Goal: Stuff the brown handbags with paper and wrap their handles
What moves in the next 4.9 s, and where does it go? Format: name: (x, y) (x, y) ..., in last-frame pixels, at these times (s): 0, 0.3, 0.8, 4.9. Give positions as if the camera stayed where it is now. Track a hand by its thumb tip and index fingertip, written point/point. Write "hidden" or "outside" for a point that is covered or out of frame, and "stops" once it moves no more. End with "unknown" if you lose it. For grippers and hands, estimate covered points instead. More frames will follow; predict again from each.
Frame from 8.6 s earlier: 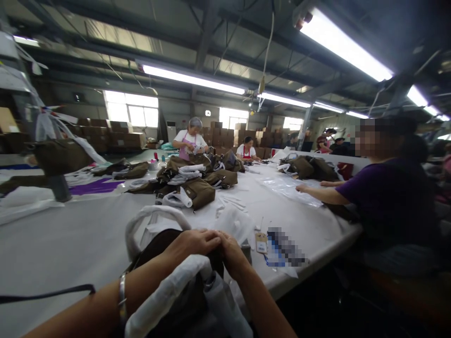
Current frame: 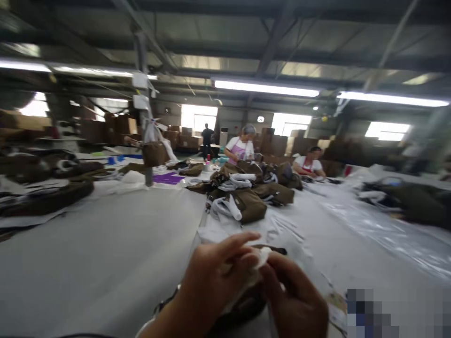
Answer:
brown handbag with wrapped handles: (236, 302) (243, 294) (225, 292) (222, 266)
white serrated strip: (259, 257) (265, 258) (264, 287) (261, 259)
left hand: (254, 258)/(260, 239) (258, 251)/(264, 229) (237, 224)/(237, 208) unknown
right hand: (260, 265)/(265, 262) (272, 268)/(265, 265) (262, 285)/(253, 282) (332, 295)/(338, 301)

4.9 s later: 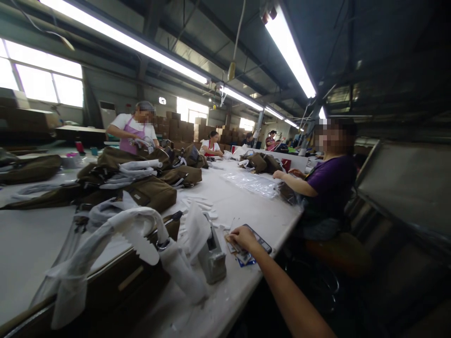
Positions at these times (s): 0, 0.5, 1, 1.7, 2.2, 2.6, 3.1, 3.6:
brown handbag with wrapped handles: (113, 291) (113, 291) (117, 304) (100, 322) (104, 317) (102, 320) (103, 309) (105, 305)
brown paper tag: (232, 241) (238, 219) (183, 302) (117, 309) hidden hidden hidden hidden
right hand: (229, 236)/(233, 237) (237, 212)/(236, 214) (181, 264)/(178, 261) (105, 308)/(102, 304) outside outside/(79, 336) (92, 323)/(87, 326) (87, 319)/(81, 323)

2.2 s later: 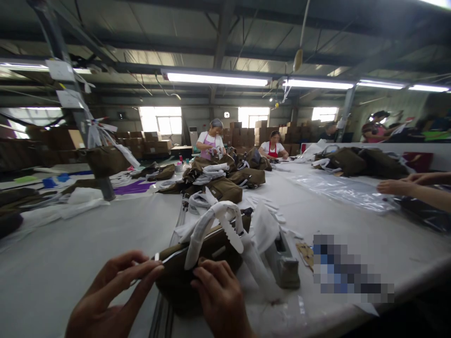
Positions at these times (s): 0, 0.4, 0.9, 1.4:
left hand: (155, 276)/(154, 267) (180, 269)/(176, 264) (190, 265)/(190, 258) (189, 268)/(188, 261)
right hand: (199, 277)/(194, 268) (198, 268)/(195, 264) (200, 261)/(198, 262) (198, 257)/(195, 258)

